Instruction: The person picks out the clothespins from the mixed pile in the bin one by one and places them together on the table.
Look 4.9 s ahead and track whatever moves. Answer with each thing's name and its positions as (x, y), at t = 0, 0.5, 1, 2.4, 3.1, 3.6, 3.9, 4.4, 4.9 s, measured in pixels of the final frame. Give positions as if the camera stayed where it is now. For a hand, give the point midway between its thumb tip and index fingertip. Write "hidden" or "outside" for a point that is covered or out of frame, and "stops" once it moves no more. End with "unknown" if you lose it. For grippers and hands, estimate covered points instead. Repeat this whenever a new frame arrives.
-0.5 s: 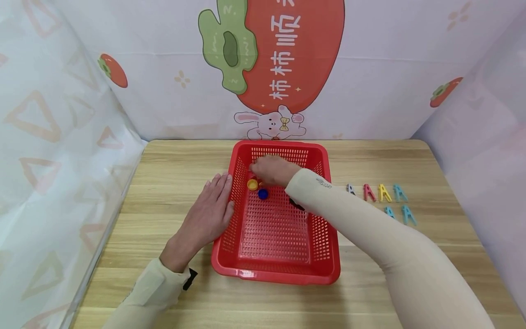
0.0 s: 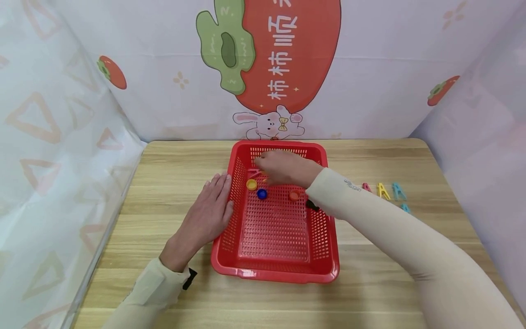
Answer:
yellow clothespin: (264, 179) (288, 170) (321, 175) (363, 232) (361, 237) (364, 241) stops
right hand: (261, 177) (284, 173) (315, 179) (361, 234) (360, 240) (362, 245) (365, 245) (363, 247) (372, 241)

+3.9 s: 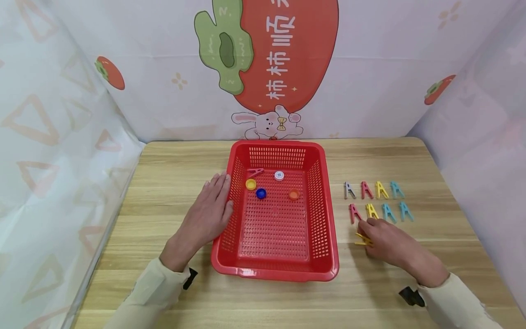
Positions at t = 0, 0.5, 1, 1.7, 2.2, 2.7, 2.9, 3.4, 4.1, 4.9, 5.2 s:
right hand: (364, 244) (361, 245) (371, 239) (366, 241) (360, 242) (359, 244) (358, 244) (362, 225) (329, 190) (277, 170) (266, 169)

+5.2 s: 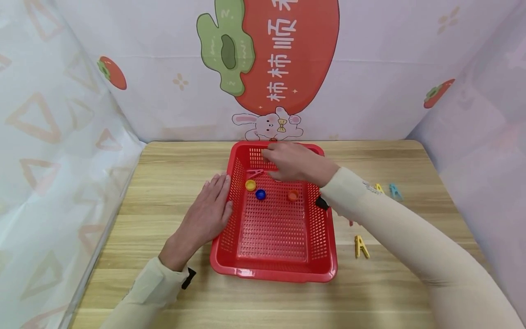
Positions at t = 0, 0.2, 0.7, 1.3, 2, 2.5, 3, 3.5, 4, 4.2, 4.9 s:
red clothespin: (255, 173) (255, 173) (255, 173) (255, 173) hidden hidden (254, 177) (268, 178) (287, 178) (295, 178) (332, 185)
right hand: (266, 170) (259, 169) (251, 171) (248, 176) (250, 178) (252, 179) (258, 181) (269, 178) (285, 176) (292, 177) (328, 190)

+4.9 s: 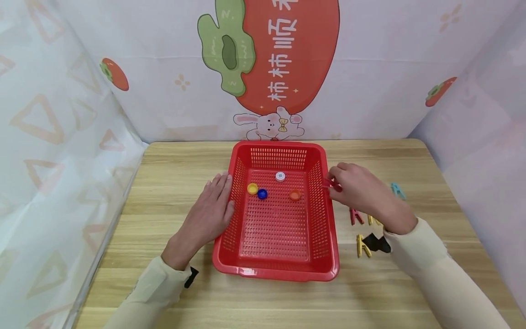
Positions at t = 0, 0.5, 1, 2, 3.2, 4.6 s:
red clothespin: (333, 184) (359, 199) (375, 217) (387, 240) (385, 245) (381, 245)
right hand: (329, 189) (357, 203) (375, 222) (389, 244) (387, 238) (385, 247)

